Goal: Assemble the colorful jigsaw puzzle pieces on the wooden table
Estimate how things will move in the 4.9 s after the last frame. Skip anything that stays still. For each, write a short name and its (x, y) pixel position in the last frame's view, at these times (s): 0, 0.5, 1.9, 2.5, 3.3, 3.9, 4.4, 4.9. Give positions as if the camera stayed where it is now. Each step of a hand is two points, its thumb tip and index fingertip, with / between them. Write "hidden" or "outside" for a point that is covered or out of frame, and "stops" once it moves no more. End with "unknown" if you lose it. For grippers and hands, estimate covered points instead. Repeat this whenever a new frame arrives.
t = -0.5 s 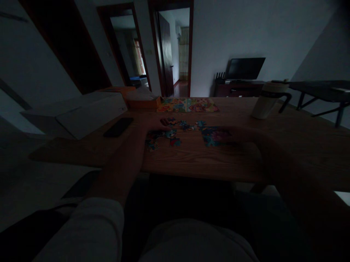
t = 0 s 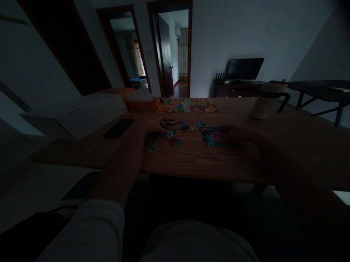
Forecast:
left hand: (168, 134)/(170, 123) (172, 128)/(172, 122) (219, 157)/(219, 152) (224, 158)/(226, 150) (208, 147)/(207, 144) (176, 127)/(174, 125) (174, 134)/(172, 127) (170, 138)/(173, 130)

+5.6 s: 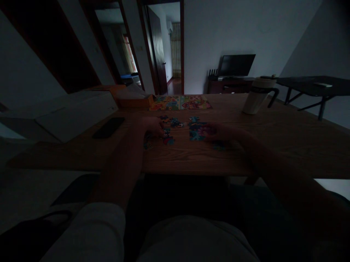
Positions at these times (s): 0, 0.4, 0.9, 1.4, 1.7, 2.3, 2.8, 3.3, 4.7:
dark teal jigsaw piece: hidden hidden (168, 121) (184, 130) (201, 142) (206, 143) (208, 145) (207, 144) hidden
left hand: (165, 138)/(164, 133) (166, 138)/(163, 131) (171, 125)/(172, 120) (189, 126)/(188, 123) (202, 139)/(200, 135) (208, 150)/(212, 141) (210, 149)/(213, 145) (206, 149)/(211, 138) unknown
right hand: (205, 141)/(201, 126) (206, 130)/(205, 124) (206, 131)/(206, 126) (206, 132)/(205, 128) (206, 132)/(205, 128) (207, 132)/(205, 130) (206, 133)/(204, 130) (207, 133)/(205, 130) (207, 134)/(207, 133)

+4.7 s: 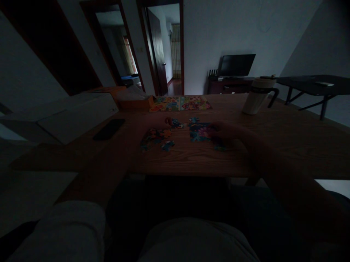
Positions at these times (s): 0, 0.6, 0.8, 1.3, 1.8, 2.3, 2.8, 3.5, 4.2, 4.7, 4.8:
teal patterned jigsaw piece: (194, 120) (193, 119) (188, 121) (178, 122) (201, 140) (207, 143) (205, 144) (206, 142) (206, 143) (206, 140) (206, 139)

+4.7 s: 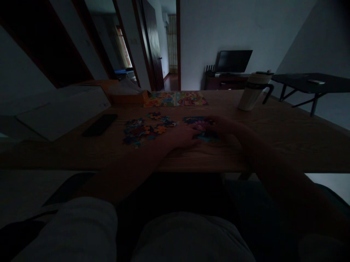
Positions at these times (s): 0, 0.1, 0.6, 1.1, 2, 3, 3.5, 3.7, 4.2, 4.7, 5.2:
light blue jigsaw piece: hidden hidden hidden (167, 121) (167, 121) (167, 121) (167, 121) (167, 122) (166, 125) (184, 132) (192, 142)
left hand: (203, 142)/(203, 134) (202, 141)/(202, 134) (194, 133)/(196, 129) (159, 116)/(155, 109) (156, 118)/(157, 115) (161, 129)/(162, 119) (163, 133)/(166, 123) (163, 126)/(166, 121) (166, 118)/(170, 119) (183, 128)/(186, 123) (191, 137)/(190, 137)

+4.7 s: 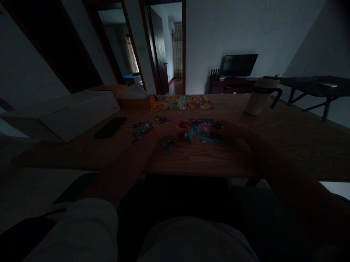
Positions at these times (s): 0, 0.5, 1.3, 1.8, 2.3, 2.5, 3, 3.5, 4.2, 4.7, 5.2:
light blue jigsaw piece: (191, 135) (199, 145) (208, 143) (202, 143) (198, 144) (197, 144) (203, 154) (216, 153) (216, 159) (191, 143) (170, 129)
left hand: (189, 131)/(192, 126) (198, 141)/(196, 140) (209, 154)/(202, 144) (201, 153)/(196, 145) (198, 151)/(189, 145) (197, 151)/(188, 144) (197, 158)/(198, 151) (213, 156)/(207, 148) (211, 162)/(207, 154) (205, 163)/(206, 162) (175, 137)/(173, 132)

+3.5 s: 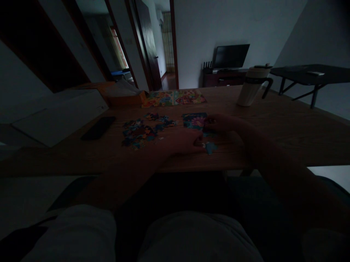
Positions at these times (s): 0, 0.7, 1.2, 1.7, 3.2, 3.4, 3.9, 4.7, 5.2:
light blue jigsaw piece: (209, 148) (210, 154) (185, 139) (163, 127) (192, 138) (191, 138) (194, 140) (187, 151) (174, 144)
left hand: (207, 151)/(201, 143) (204, 157)/(201, 149) (198, 159)/(200, 157) (168, 135)/(166, 129) (196, 146)/(196, 136) (194, 145)/(194, 135) (194, 146)/(198, 137) (184, 156)/(186, 152) (171, 143)/(169, 129)

